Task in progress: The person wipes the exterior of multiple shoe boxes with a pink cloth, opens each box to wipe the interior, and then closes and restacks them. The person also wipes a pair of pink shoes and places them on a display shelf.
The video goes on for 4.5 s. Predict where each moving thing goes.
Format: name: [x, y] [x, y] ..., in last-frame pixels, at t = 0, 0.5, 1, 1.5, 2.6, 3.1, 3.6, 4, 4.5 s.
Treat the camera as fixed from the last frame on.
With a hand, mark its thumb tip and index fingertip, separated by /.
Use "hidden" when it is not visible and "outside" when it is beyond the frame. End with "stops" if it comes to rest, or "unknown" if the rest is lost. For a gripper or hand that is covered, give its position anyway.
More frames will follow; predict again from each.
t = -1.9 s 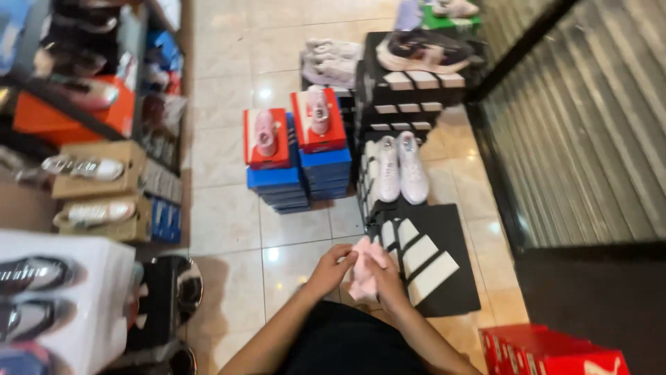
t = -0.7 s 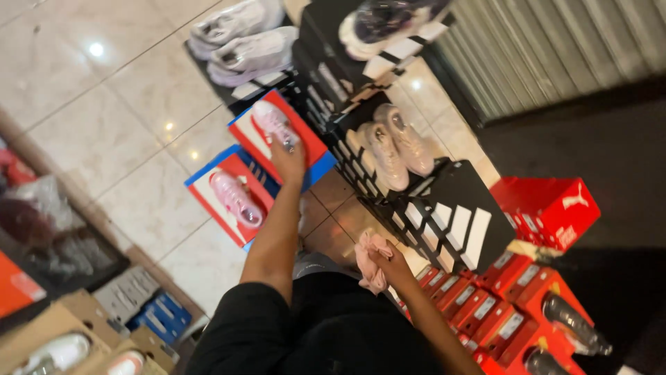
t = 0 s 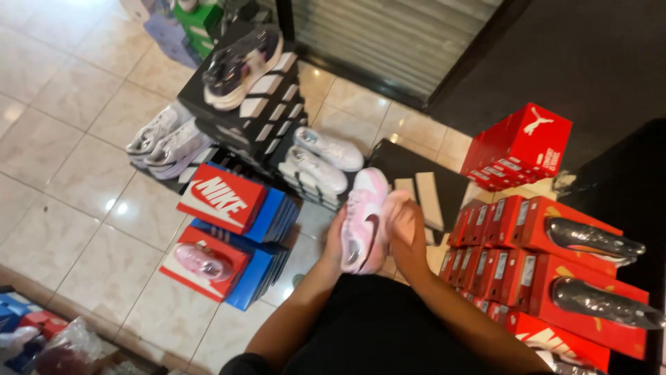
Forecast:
pink cloth: [398, 214] [454, 242] [477, 227] [432, 191] [473, 197] [403, 239] [408, 267] [478, 211] [483, 189]
pink and white Nike sneaker: [364, 221] [451, 214] [433, 213] [426, 229] [442, 217] [490, 209] [455, 214] [463, 229] [448, 224]
left hand: [340, 207]/[359, 202] [434, 220]/[421, 192] [410, 221]/[404, 200] [413, 242]/[407, 197] [401, 202]/[418, 187] [437, 259]/[412, 176] [387, 232]/[411, 183] [397, 241]/[418, 188] [397, 266]/[406, 204]
right hand: [391, 224]/[396, 221] [440, 251]/[450, 234] [451, 236]/[478, 205] [472, 170]/[463, 167] [456, 204]/[431, 191] [398, 256]/[406, 254] [434, 240]/[441, 242] [449, 228]/[484, 229] [435, 214]/[433, 217]

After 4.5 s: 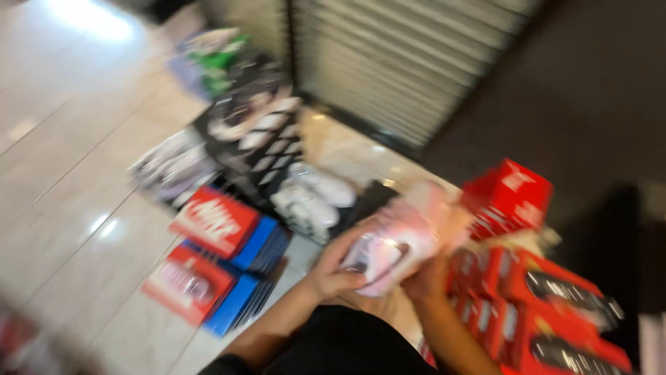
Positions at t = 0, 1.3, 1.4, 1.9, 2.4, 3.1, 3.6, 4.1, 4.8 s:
pink cloth: [452, 227] outside outside outside outside outside [291, 246] [291, 260] [320, 207]
pink and white Nike sneaker: [398, 240] outside outside outside outside outside hidden hidden hidden
red Nike shoe box: [214, 221] [214, 221] [214, 221] [214, 221] [214, 221] [214, 221] [214, 221] [222, 218] [234, 222]
left hand: [360, 283]/[373, 228] outside outside outside outside outside [233, 245]/[220, 256] [234, 233]/[215, 249] [237, 236]/[229, 246]
right hand: [409, 248]/[406, 250] outside outside outside outside outside [281, 254]/[286, 244] [286, 267]/[295, 259] [306, 213]/[324, 206]

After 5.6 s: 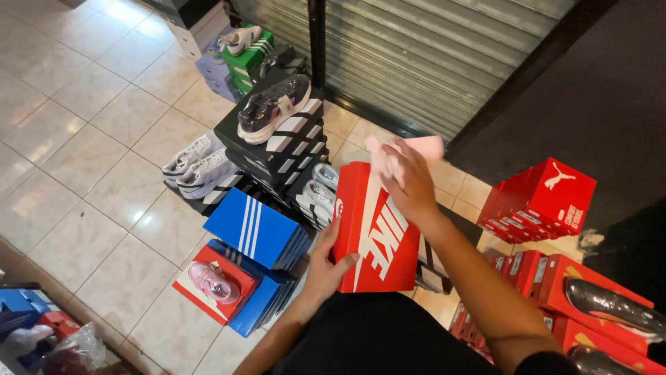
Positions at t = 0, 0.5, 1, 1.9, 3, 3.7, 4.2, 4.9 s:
pink cloth: [401, 154] [336, 173] [327, 157] [353, 188] [325, 263] [277, 232] [253, 232] [257, 244]
red Nike shoe box: [377, 229] [338, 221] [333, 224] [354, 209] [274, 217] [239, 223] [238, 213] [247, 218]
left hand: [357, 258]/[340, 218] [325, 254]/[303, 219] [327, 265]/[309, 225] [325, 242]/[305, 212] [264, 252]/[244, 253] [239, 235]/[224, 240] [263, 237]/[245, 237] [238, 244]/[244, 246]
right hand: [377, 181]/[374, 157] [341, 200]/[327, 176] [344, 166]/[339, 163] [348, 228]/[344, 203] [318, 274]/[310, 244] [278, 236]/[275, 222] [256, 237]/[245, 226] [260, 217]/[260, 206]

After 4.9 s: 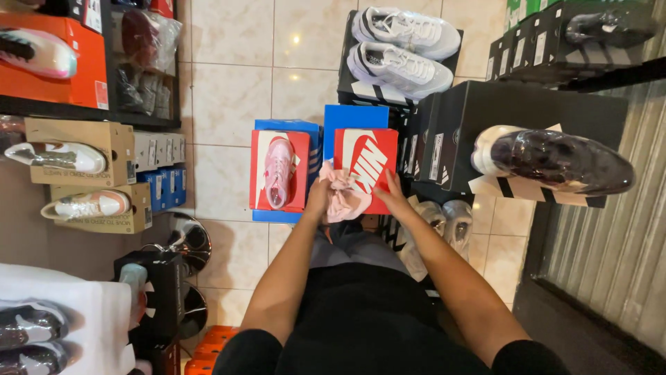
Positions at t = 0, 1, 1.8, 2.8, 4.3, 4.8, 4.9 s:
pink cloth: [343, 195] [393, 172] [388, 161] [321, 191] [345, 232] [424, 215] [437, 213]
red Nike shoe box: [365, 170] [365, 177] [362, 175] [360, 161] [412, 177] [506, 156] [513, 153]
dark sneaker with white sole: [553, 161] [553, 161] [553, 161] [553, 161] [537, 163] outside [647, 161]
left hand: [333, 176]/[334, 178] [402, 193]/[407, 175] [392, 183]/[394, 165] [322, 179]/[316, 184] [383, 205]/[369, 175] [462, 184]/[454, 170] [483, 184]/[461, 171]
right hand: [374, 184]/[386, 167] [413, 196]/[408, 190] [410, 191]/[406, 188] [358, 181]/[381, 158] [504, 180]/[538, 131] [634, 196]/outside [591, 186]/[650, 123]

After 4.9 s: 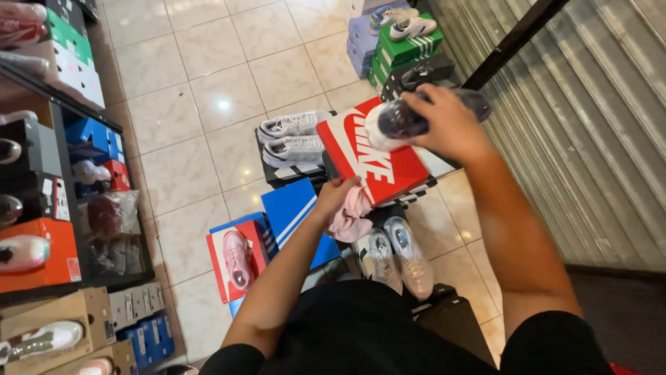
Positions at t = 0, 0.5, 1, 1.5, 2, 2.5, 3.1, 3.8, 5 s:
pink cloth: [351, 217] [354, 208] [291, 253] [245, 318] [293, 308] [322, 271] [331, 279] outside outside
dark sneaker with white sole: [425, 118] [396, 132] [379, 125] stops
blue Adidas shoe box: [299, 225] [299, 225] [299, 225] [299, 225] [299, 225] [299, 219] [311, 228] [360, 325] [464, 364]
left hand: [362, 179]/[353, 181] [366, 179]/[356, 179] [270, 240]/[278, 238] [228, 333]/[230, 318] [236, 321]/[237, 307] [287, 201]/[277, 190] [295, 202]/[284, 193] [339, 266]/[336, 242] [444, 311]/[440, 289]
right hand: [407, 145]/[404, 99] [376, 161]/[365, 117] [301, 233]/[291, 204] [249, 326]/[235, 303] [283, 303]/[287, 295] [324, 253]/[315, 261] [334, 257]/[327, 260] [405, 352]/[393, 351] [450, 372]/[481, 359]

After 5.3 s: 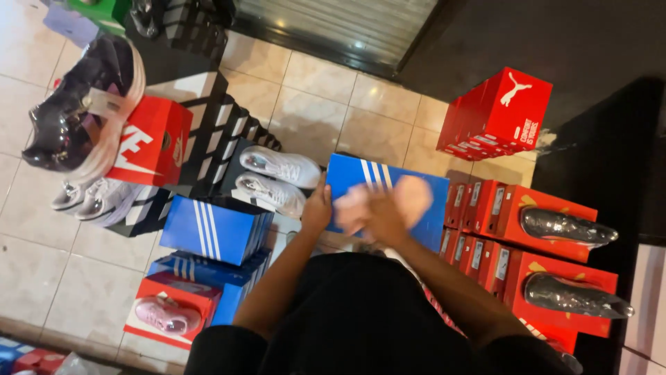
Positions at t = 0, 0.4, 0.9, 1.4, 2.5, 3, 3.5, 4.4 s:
pink cloth: [383, 205] [351, 175] [397, 189] [409, 189] [398, 185] [366, 211] [393, 225] [424, 234]
blue Adidas shoe box: [387, 203] [385, 201] [387, 194] [383, 197] [386, 198] [387, 198] [386, 205] [389, 190]
left hand: [328, 185]/[326, 171] [328, 192]/[326, 189] [328, 179]/[327, 166] [329, 180]/[327, 167] [333, 180]/[328, 167] [333, 186]/[326, 173] [335, 182]/[328, 173] [341, 172]/[334, 158]
right hand: [364, 216]/[367, 188] [334, 186]/[337, 173] [365, 195]/[367, 171] [380, 193]/[400, 163] [392, 174]/[396, 158] [360, 235]/[354, 203] [379, 244]/[379, 218] [442, 237]/[433, 219]

